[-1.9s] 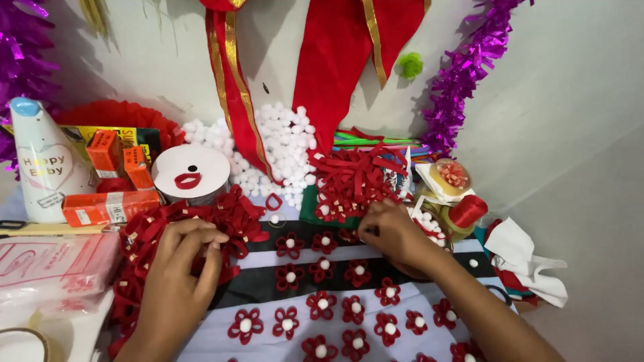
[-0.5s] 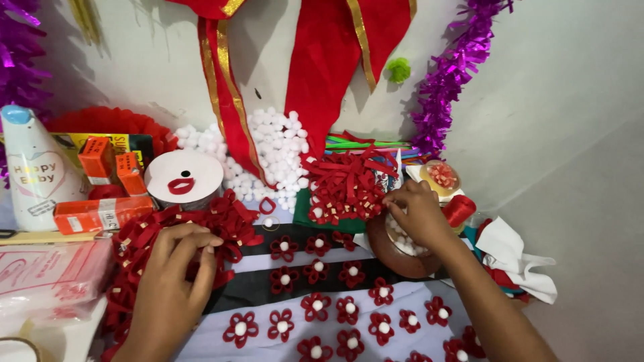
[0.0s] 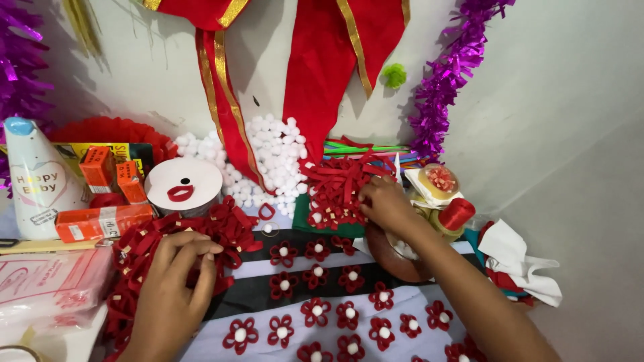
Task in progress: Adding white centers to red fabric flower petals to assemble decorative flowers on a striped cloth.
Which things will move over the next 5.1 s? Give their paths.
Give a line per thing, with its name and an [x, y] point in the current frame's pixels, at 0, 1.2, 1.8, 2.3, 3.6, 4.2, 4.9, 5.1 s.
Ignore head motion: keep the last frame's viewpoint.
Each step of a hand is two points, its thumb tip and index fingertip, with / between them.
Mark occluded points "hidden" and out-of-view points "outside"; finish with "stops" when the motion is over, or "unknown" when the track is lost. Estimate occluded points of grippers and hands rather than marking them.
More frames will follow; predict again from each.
small red fabric petal: hidden hidden hidden [363, 204] [368, 211] [349, 233] [343, 246] [342, 248]
right hand: [362, 207]/[361, 201] [377, 186]/[374, 190] [365, 217]/[369, 214] [367, 203]/[360, 205] [368, 217]/[369, 217] [354, 232]/[349, 234] [339, 250]/[339, 250] [338, 250]/[337, 251]

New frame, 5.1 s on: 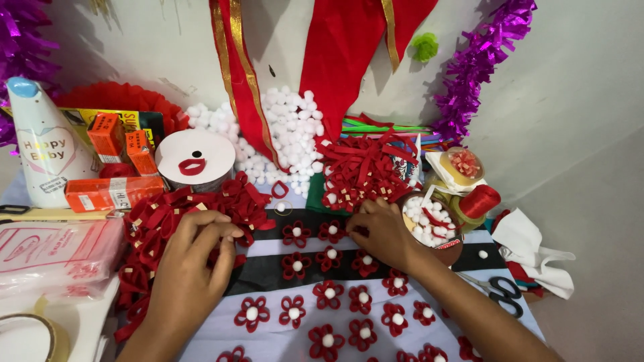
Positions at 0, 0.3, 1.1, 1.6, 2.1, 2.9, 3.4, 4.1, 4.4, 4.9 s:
small red fabric petal: hidden hidden [368, 200] [361, 203] [364, 219] [358, 229] [367, 228] [362, 225] stops
right hand: [350, 232]/[349, 233] [354, 231]/[350, 229] [371, 201]/[367, 202] [364, 202]/[361, 202] [369, 219]/[364, 221] [360, 238]/[357, 238] [373, 240]/[373, 238] [438, 224]/[429, 224] [432, 202]/[426, 204] [416, 213]/[404, 202]

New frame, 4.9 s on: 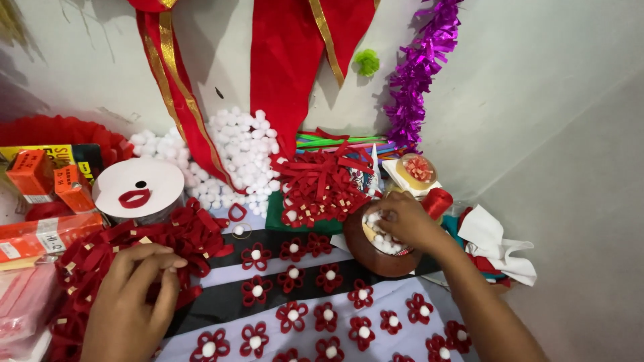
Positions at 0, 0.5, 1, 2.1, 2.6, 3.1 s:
white pom-pom: hidden [379, 217] [404, 207] [320, 243] stops
right hand: [378, 222]/[365, 213] [383, 219]/[375, 216] [405, 207]/[400, 206] [322, 245]/[318, 242] [338, 236]/[328, 233] [544, 331]/[549, 313]

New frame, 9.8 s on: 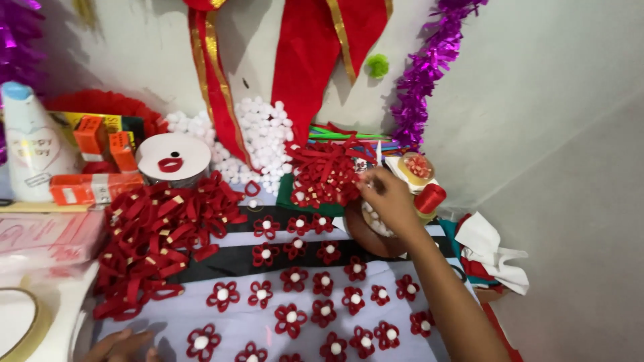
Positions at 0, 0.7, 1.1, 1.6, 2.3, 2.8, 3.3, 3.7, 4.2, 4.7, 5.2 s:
small red fabric petal: [357, 179] [363, 347] outside outside [221, 337] [180, 305] [426, 313] [475, 333] [461, 322] [459, 316] [459, 313]
left hand: [147, 342]/[146, 332] [150, 348]/[145, 329] [146, 359]/[144, 340] outside/[121, 351] outside outside/[152, 340] [150, 359]/[157, 340] [143, 351]/[154, 332] [137, 341]/[144, 332] [121, 361]/[134, 334] outside/[127, 336]
right hand: [360, 185]/[360, 181] [367, 358]/[367, 350] outside outside [230, 345]/[226, 342] [188, 307]/[189, 312] [431, 324]/[434, 317] [481, 342]/[476, 337] [465, 335]/[463, 319] [464, 324]/[458, 314] [463, 322]/[459, 314]

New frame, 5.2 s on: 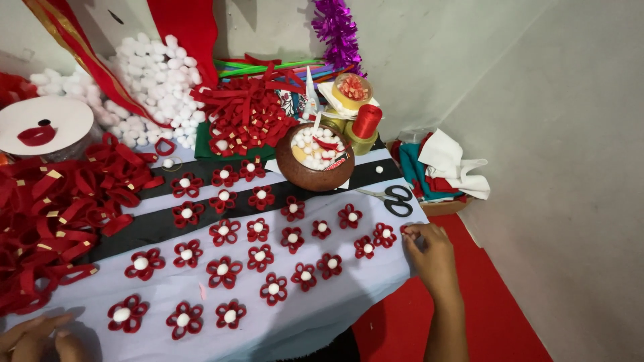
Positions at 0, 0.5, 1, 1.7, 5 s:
small red fabric petal: hidden hidden hidden [265, 122] [416, 238]
left hand: [70, 351]/[84, 316] [73, 328]/[76, 307] [53, 339]/[65, 326] [59, 339]/[71, 324] unknown
right hand: [406, 237]/[403, 230] [414, 220]/[410, 217] [301, 134]/[299, 138] [275, 128]/[270, 132] [438, 240]/[436, 230]

